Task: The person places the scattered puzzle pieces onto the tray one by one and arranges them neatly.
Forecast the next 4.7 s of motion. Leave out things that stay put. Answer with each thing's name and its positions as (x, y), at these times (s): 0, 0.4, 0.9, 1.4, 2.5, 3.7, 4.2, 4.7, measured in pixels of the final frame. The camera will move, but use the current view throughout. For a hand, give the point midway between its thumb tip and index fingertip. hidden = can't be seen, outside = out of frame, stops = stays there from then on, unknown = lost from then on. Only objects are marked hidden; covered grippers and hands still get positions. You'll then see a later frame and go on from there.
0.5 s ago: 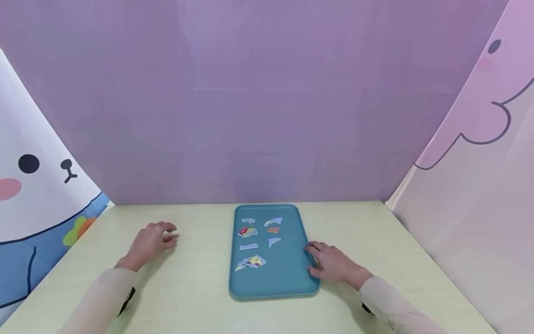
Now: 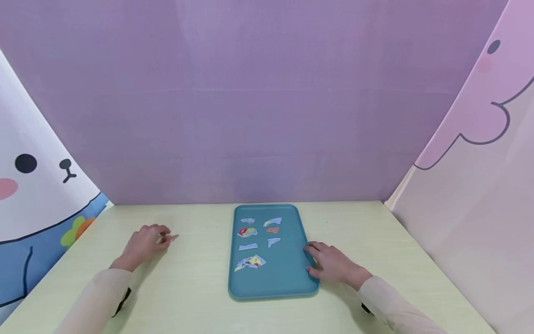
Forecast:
orange and white puzzle piece: (169, 238) (169, 238) (170, 237) (170, 237) (171, 237) (191, 238) (210, 244) (227, 249)
left hand: (167, 240) (167, 240) (168, 240) (168, 239) (171, 240) (190, 241) (211, 248) (227, 252)

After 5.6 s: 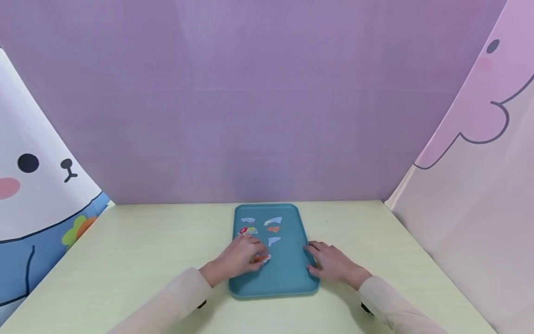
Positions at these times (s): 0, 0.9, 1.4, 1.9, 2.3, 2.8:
orange and white puzzle piece: (263, 259) (277, 254) stops
left hand: (263, 260) (275, 256) (279, 255) (279, 257) (278, 258) (273, 256)

